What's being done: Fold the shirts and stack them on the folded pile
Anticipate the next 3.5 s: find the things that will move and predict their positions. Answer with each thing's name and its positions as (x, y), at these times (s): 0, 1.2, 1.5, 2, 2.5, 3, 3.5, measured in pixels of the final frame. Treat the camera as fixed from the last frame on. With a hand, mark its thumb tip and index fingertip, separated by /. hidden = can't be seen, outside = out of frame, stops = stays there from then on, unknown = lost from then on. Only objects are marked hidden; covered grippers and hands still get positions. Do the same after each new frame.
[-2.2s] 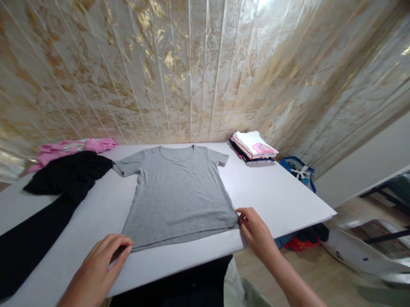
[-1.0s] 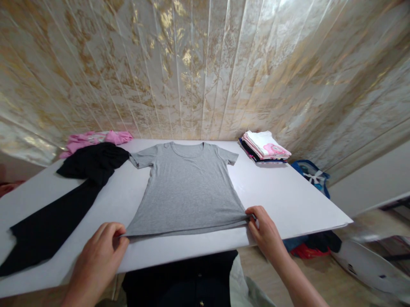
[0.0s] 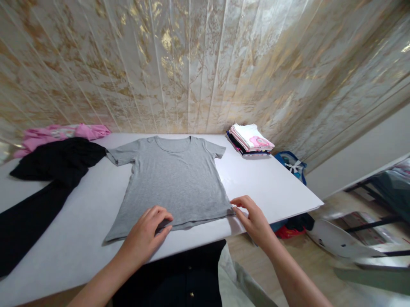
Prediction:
left hand: (170, 225)/(172, 223) (167, 224)/(169, 226) (165, 225)/(167, 226) (168, 192)/(169, 200) (175, 191)/(175, 179) (173, 162)/(172, 154) (158, 157)/(147, 151)
right hand: (238, 209)/(232, 206) (196, 219)/(192, 221) (199, 217)/(195, 219) (201, 186)/(193, 184) (175, 166)/(174, 156) (179, 166)/(182, 156) (185, 160)/(189, 152)

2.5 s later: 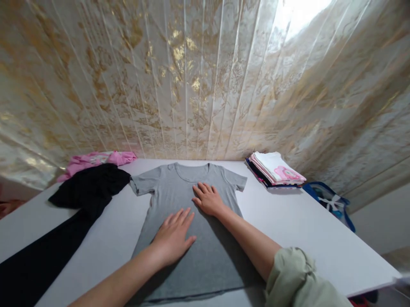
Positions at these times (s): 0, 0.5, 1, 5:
gray T-shirt: (193, 218) (193, 218) (193, 218) (187, 210)
left hand: (193, 232)/(194, 214) (192, 193)/(191, 183) (178, 186)/(168, 178) unknown
right hand: (194, 199)/(194, 186) (198, 199)/(201, 186) (205, 191)/(208, 181) (254, 258)/(242, 259)

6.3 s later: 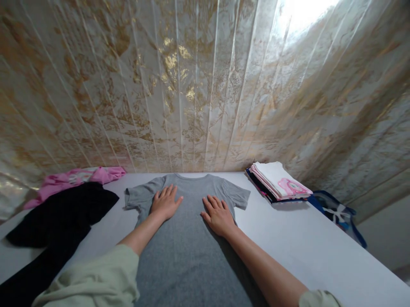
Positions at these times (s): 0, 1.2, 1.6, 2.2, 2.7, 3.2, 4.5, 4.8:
gray T-shirt: (190, 235) (190, 235) (190, 235) (180, 229) (182, 225) stops
left hand: (182, 196)/(178, 186) (181, 191)/(174, 182) (203, 202)/(200, 190) (231, 205)/(226, 192) (225, 195)/(225, 189) unknown
right hand: (203, 212)/(204, 198) (202, 196)/(205, 186) (205, 196)/(207, 186) (243, 194)/(248, 193) (242, 188)/(242, 184) (231, 190)/(228, 186) (247, 190)/(247, 189) (243, 193)/(246, 188)

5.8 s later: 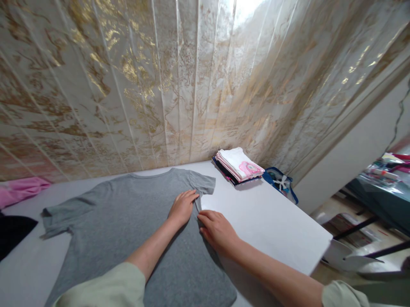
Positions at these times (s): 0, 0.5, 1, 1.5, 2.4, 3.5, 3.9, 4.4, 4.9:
gray T-shirt: (137, 233) (137, 237) (137, 241) (137, 242) (140, 239) (142, 234) (141, 234) stops
left hand: (190, 202)/(199, 195) (199, 205)/(201, 195) (202, 206)/(202, 195) (208, 263)/(213, 245) (203, 272)/(204, 263) (201, 203)/(199, 192) (196, 191)/(194, 185) (191, 185)/(194, 180) (189, 178)/(188, 180)
right hand: (202, 230)/(196, 221) (217, 256)/(218, 256) (219, 284)/(211, 278) (216, 226)/(209, 217) (211, 192)/(208, 188) (208, 179)/(211, 180) (212, 174)/(212, 176) (197, 173)/(197, 174) (201, 185)/(199, 183)

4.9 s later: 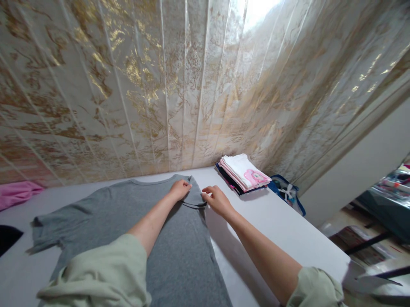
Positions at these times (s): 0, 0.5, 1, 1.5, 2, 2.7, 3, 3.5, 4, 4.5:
gray T-shirt: (135, 247) (135, 248) (134, 248) (135, 249) (137, 248) (143, 248) (148, 257) (148, 257) (153, 252) (151, 250)
left hand: (191, 186)/(190, 187) (186, 182)/(186, 181) (189, 187)/(194, 182) (184, 188)/(184, 182) (175, 191)/(175, 190) (184, 211)/(181, 197) (153, 242)/(154, 220) (99, 247)/(109, 242) (50, 221)/(44, 230) (55, 220)/(35, 223)
right hand: (205, 195)/(202, 192) (203, 200)/(200, 201) (194, 215)/(193, 200) (202, 205)/(199, 193) (196, 201)/(194, 191) (183, 191)/(187, 181) (184, 192)/(188, 182) (112, 217)/(113, 206) (73, 241)/(89, 215) (69, 244)/(78, 221)

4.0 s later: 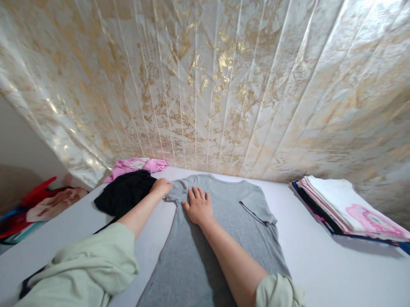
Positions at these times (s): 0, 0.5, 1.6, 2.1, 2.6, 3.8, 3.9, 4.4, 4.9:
left hand: (171, 184)/(168, 188) (173, 184)/(165, 182) (189, 183)/(191, 184) (196, 176)/(194, 177) (195, 177)/(198, 178) (196, 183)/(196, 177) (191, 181)/(194, 175) (181, 202)/(184, 201) (177, 201)/(182, 198)

